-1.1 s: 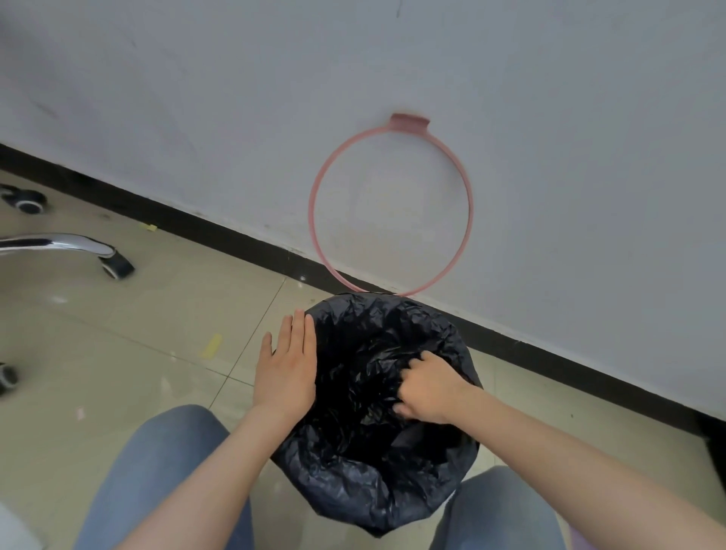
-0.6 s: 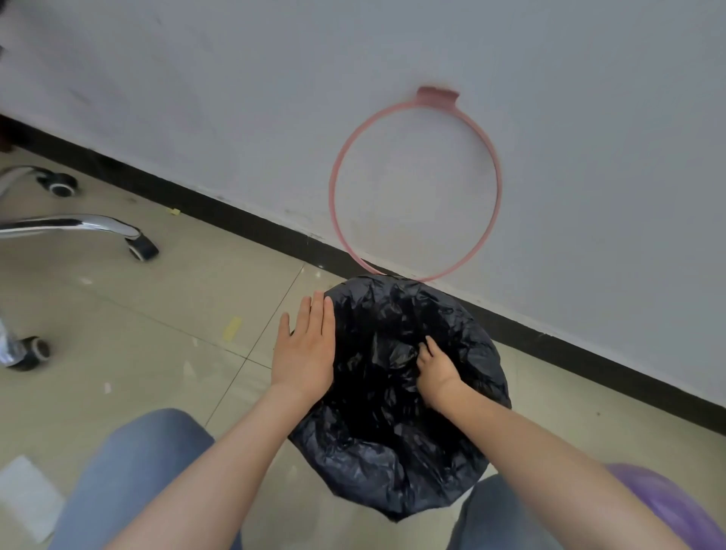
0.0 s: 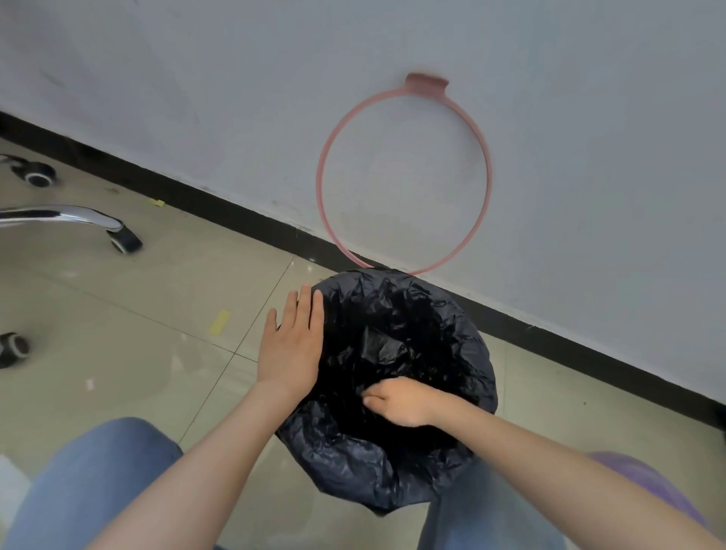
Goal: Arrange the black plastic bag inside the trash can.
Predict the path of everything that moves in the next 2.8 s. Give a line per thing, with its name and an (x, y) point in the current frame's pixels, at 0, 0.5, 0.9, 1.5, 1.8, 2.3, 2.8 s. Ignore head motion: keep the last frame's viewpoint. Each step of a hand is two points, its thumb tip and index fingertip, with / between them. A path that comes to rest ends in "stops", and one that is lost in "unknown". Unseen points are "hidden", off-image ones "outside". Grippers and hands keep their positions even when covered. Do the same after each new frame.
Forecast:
pink plastic ring with tab: (404, 181) (404, 181) (404, 181) (404, 181) (410, 186) (425, 307) (400, 394)
left hand: (307, 343)/(314, 284) (302, 344)/(314, 284) (307, 342)/(318, 286) (324, 336)/(314, 287) (327, 334)/(312, 286) (293, 317)/(294, 286) (264, 316)/(269, 297)
right hand: (361, 400)/(363, 398) (365, 390)/(361, 360) (384, 375)/(371, 353) (469, 233)/(498, 218) (496, 213)/(489, 220) (473, 339)/(438, 309) (391, 524)/(361, 464)

